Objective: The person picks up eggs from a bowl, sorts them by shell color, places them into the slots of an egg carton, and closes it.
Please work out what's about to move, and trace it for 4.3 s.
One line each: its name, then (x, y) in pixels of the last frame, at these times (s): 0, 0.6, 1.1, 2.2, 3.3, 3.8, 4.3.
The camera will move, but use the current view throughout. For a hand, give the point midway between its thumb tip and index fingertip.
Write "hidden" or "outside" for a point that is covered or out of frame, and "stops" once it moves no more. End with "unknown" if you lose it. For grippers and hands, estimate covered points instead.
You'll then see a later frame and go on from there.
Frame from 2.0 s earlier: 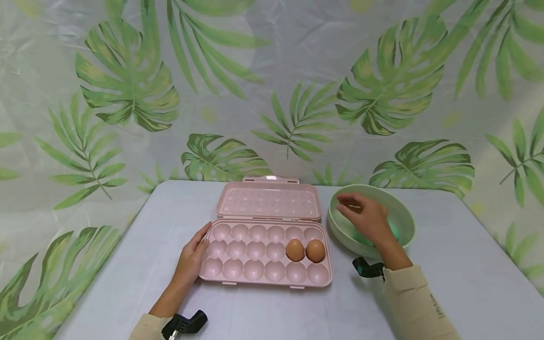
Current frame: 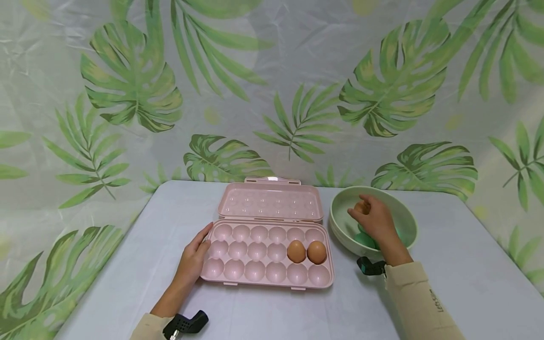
brown egg: (362, 208) (356, 208) (348, 212) (343, 217) (343, 220) stops
right hand: (357, 202) (356, 203) (351, 205) (347, 209) (342, 214) stops

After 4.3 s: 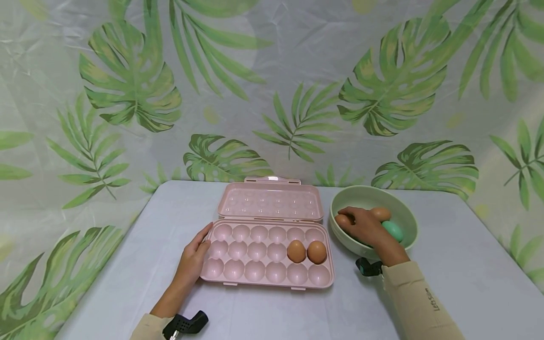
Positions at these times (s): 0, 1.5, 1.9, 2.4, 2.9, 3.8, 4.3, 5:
brown egg: (343, 221) (343, 208) (344, 204) (342, 205) (334, 207) (318, 214) (311, 219) (300, 223)
right hand: (342, 215) (342, 205) (343, 201) (341, 202) (334, 203) (318, 211) (312, 216) (301, 221)

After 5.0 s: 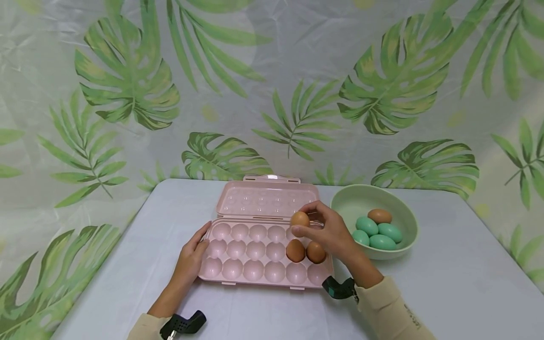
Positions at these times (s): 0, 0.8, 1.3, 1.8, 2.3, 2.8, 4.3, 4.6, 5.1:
brown egg: (299, 223) (288, 228) (283, 231) (279, 237) (277, 241) (276, 243) (275, 249) stops
right hand: (300, 220) (289, 225) (283, 228) (278, 235) (277, 239) (276, 241) stops

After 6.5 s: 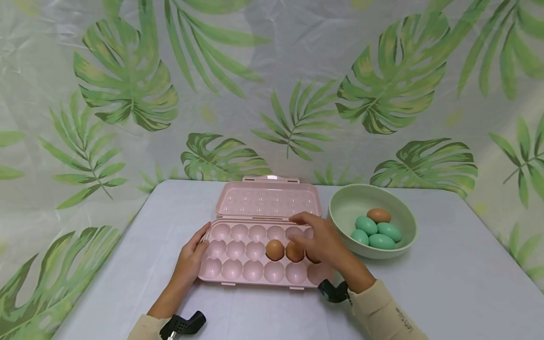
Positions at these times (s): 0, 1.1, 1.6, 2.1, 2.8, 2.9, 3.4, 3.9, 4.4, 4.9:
right hand: (292, 226) (323, 210) (340, 204) (352, 204) (362, 205) (364, 204) (368, 204) (372, 204) (371, 207) (369, 208)

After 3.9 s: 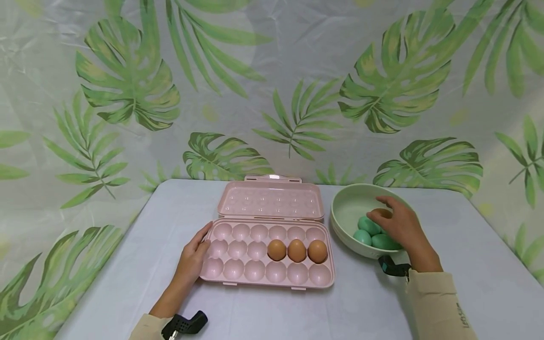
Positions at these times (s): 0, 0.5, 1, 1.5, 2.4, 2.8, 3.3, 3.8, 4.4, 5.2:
right hand: (374, 204) (373, 207) (372, 209) (369, 210) (369, 212) (370, 213) (368, 215) (371, 212) (373, 209) (372, 202)

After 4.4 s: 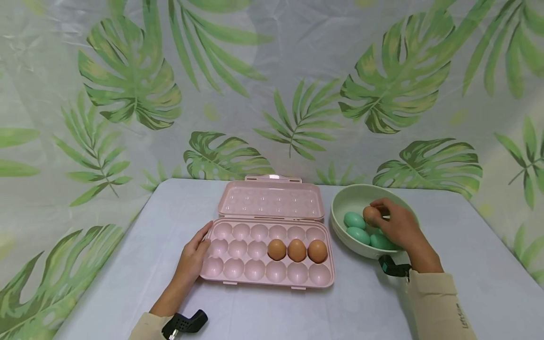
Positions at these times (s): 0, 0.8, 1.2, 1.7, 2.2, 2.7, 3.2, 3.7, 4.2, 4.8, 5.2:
brown egg: (371, 215) (373, 209) (369, 206) (363, 205) (358, 204) (354, 203) (348, 203) (336, 205) (325, 208) (310, 211) (298, 212)
right hand: (373, 209) (372, 202) (369, 200) (363, 199) (359, 197) (355, 195) (350, 195) (338, 198) (327, 202) (312, 206) (300, 205)

